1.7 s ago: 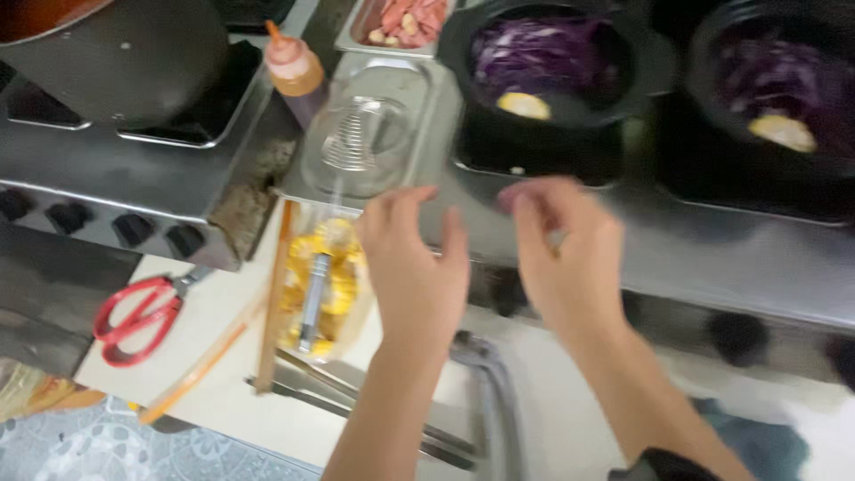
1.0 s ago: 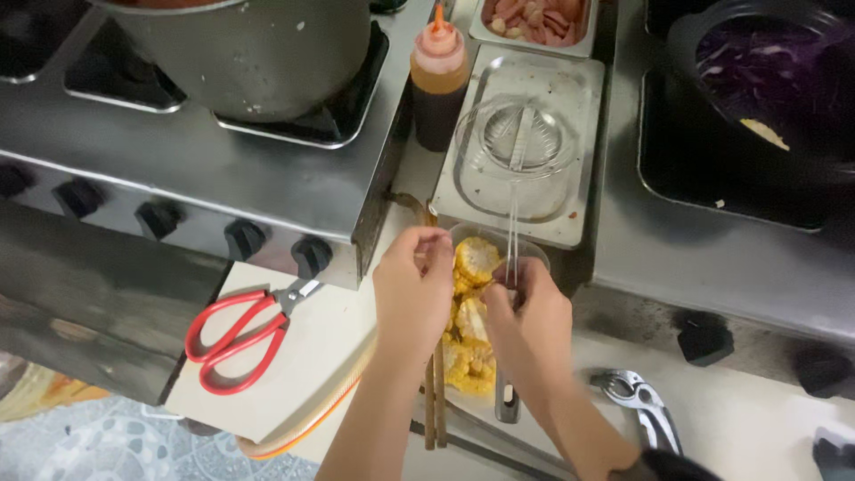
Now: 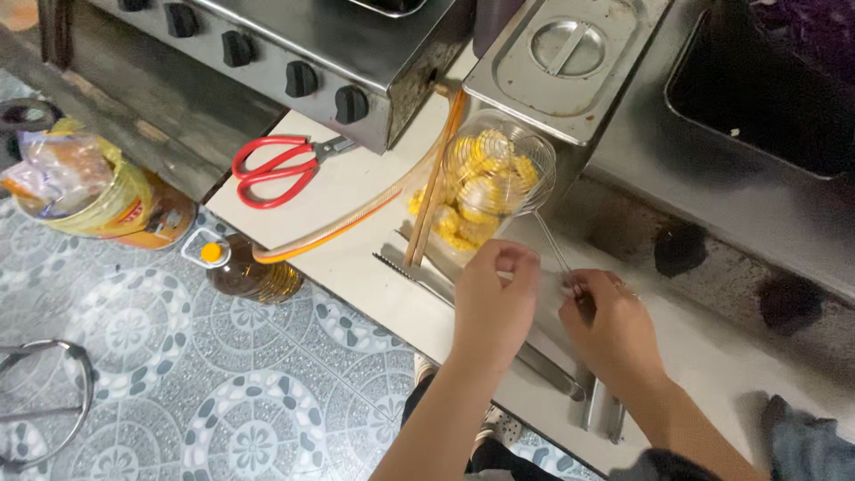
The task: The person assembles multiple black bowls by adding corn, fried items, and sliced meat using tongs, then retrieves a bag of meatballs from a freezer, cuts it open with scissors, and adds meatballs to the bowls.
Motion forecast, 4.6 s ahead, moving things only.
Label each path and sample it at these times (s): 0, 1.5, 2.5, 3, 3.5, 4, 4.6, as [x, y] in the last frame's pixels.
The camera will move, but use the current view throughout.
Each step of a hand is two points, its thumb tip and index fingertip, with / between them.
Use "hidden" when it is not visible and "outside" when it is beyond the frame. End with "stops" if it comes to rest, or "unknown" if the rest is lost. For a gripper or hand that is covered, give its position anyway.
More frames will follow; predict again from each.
rectangular steel pan lid: [566, 51] [560, 29] [583, 11] [577, 22] outside outside outside
left hand: [531, 256]/[527, 253] [464, 67]/[466, 74] [528, 10]/outside [513, 49]/[504, 16] [513, 63]/[513, 33] outside outside
right hand: [569, 303]/[571, 280] [548, 21]/[578, 23] [570, 25]/[598, 23] [561, 37]/[591, 27] [578, 11]/outside outside outside

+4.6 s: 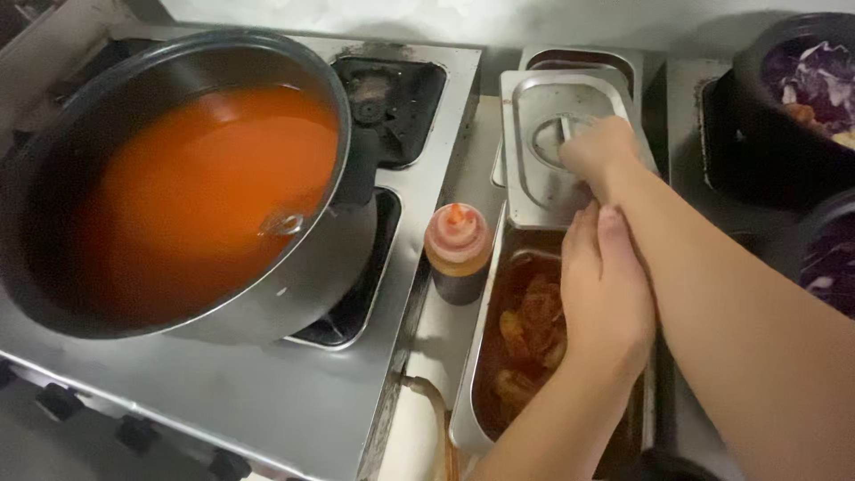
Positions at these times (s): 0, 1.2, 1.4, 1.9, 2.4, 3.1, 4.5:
rectangular steel pan lid: [566, 142] hidden hidden hidden hidden [581, 209] [581, 209]
steel serving tongs: outside outside outside outside outside [635, 472] outside
left hand: [605, 205]/[597, 193] outside outside outside outside outside outside
right hand: [545, 133]/[563, 138] outside outside outside outside [595, 472]/[638, 469] outside

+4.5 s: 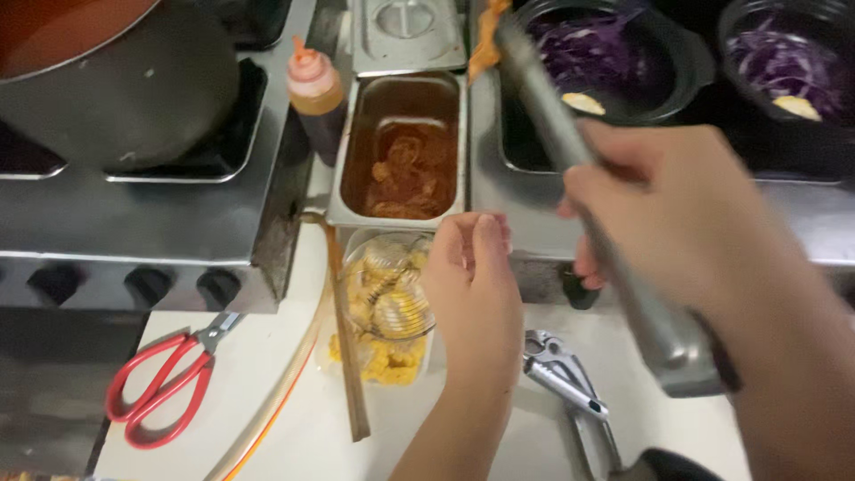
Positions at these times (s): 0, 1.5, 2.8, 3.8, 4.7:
steel serving tongs: [601, 214] [422, 215] [443, 231] [442, 245] [455, 246]
orange kimchi chunk: [486, 37] [640, 94] stops
orange kimchi slice: hidden [377, 177] [377, 177] [371, 182] [395, 172]
left hand: [488, 219]/[506, 227] [378, 227]/[395, 226] [274, 278]/[295, 274] [260, 286]/[287, 282] [385, 220]/[400, 222]
right hand: [578, 178]/[556, 170] [413, 211]/[409, 206] [425, 224]/[432, 212] [433, 235]/[443, 250] [451, 240]/[446, 235]

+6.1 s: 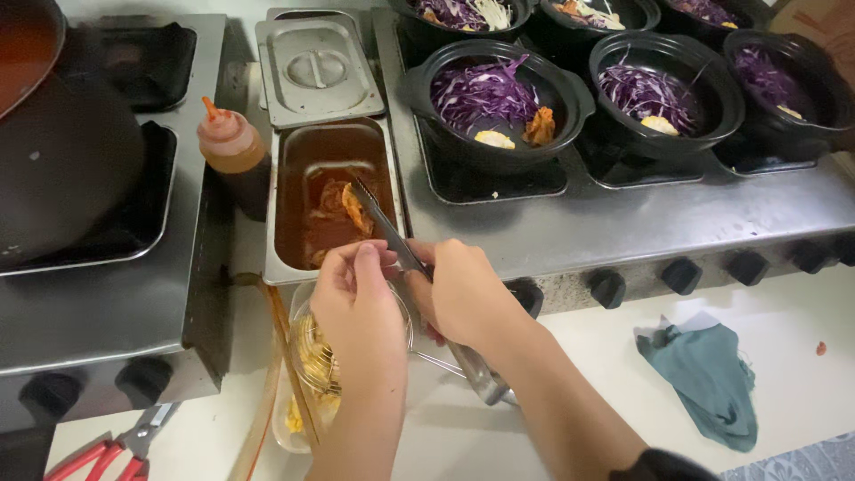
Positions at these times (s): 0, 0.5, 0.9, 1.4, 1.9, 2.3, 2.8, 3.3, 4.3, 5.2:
steel serving tongs: [425, 287] [416, 288] [418, 279] [471, 241] [643, 199] [637, 213] [521, 239] [406, 283] [381, 261] [402, 252]
orange kimchi slice: [354, 207] [339, 208] [330, 200] [367, 134] [543, 83] [519, 133] stops
left hand: [368, 251]/[381, 249] [356, 254]/[370, 252] [351, 265]/[365, 263] [383, 260]/[397, 260] [452, 237]/[466, 242] [449, 250]/[464, 255] [420, 249]/[432, 249] [322, 279]/[339, 276] [250, 310]/[275, 306] [270, 285]/[291, 282]
right hand: [410, 277]/[391, 267] [406, 277]/[385, 271] [402, 273]/[379, 260] [452, 221]/[432, 199] [633, 182]/[609, 171] [629, 198]/[622, 166] [505, 224]/[493, 195] [383, 277]/[374, 266] [354, 254]/[369, 245] [379, 240]/[379, 239]

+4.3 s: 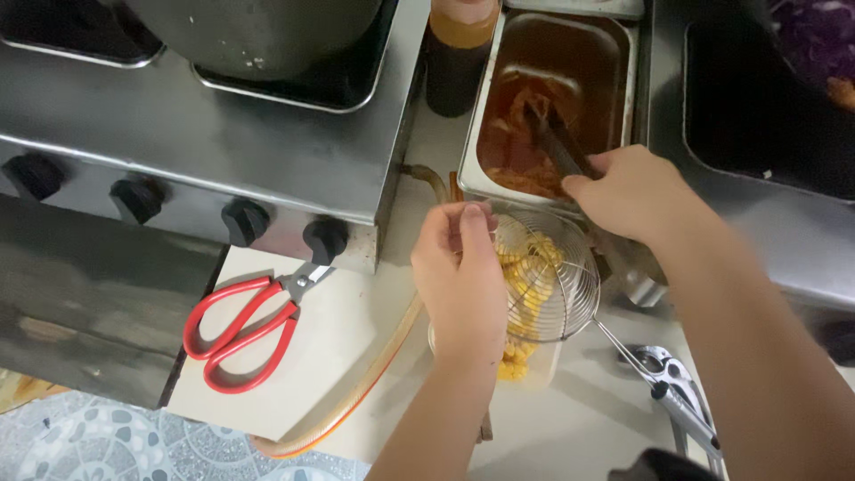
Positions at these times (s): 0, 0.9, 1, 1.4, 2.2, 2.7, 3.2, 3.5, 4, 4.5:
steel serving tongs: [588, 200] [641, 202] [650, 205] [612, 194] [637, 202] [613, 207] [690, 207] [659, 227] outside outside
long kimchi strip: hidden hidden hidden hidden [568, 98] [554, 126] [598, 84] [592, 93] outside outside
left hand: [472, 209]/[488, 214] [491, 188]/[507, 192] [496, 187]/[513, 195] [492, 191]/[508, 198] [503, 202]/[518, 209] [481, 199]/[499, 206] [516, 198]/[532, 205] [549, 195]/[563, 201] [702, 180]/[708, 196] outside
right hand: [566, 183]/[574, 177] [621, 178]/[610, 176] [631, 179]/[621, 188] [591, 180]/[595, 175] [612, 196]/[610, 190] [600, 192]/[607, 175] [669, 186]/[656, 197] [642, 203]/[629, 214] outside outside

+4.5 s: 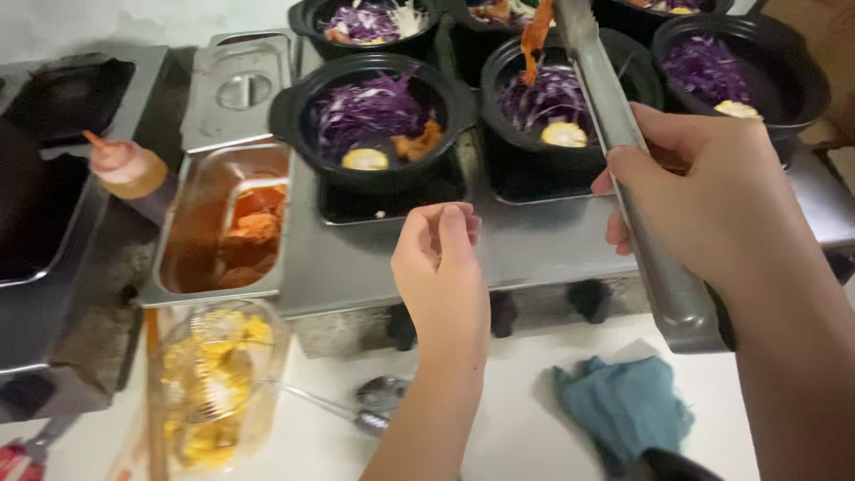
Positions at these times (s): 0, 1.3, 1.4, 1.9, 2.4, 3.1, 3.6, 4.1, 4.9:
steel serving tongs: [628, 167] [277, 297] [270, 289] [309, 244] [278, 242] [260, 304] [293, 312] [606, 205] [606, 192]
long kimchi strip: [534, 37] hidden hidden hidden hidden hidden [517, 119] stops
thin kimchi sliver: hidden hidden hidden hidden [218, 183] [171, 215] [160, 194] [548, 50] hidden
left hand: [454, 213]/[470, 217] [178, 307]/[199, 301] [150, 306]/[173, 299] [142, 260]/[162, 258] [158, 256]/[176, 254] [174, 298]/[198, 294] [223, 315]/[246, 307] [487, 226]/[503, 226] [485, 238]/[498, 239]
right hand: [619, 159]/[604, 116] [251, 303]/[261, 290] [243, 288]/[263, 280] [283, 233]/[302, 222] [267, 237]/[272, 234] [238, 303]/[240, 289] [265, 311]/[259, 289] [595, 199]/[575, 178] [601, 192]/[593, 156]

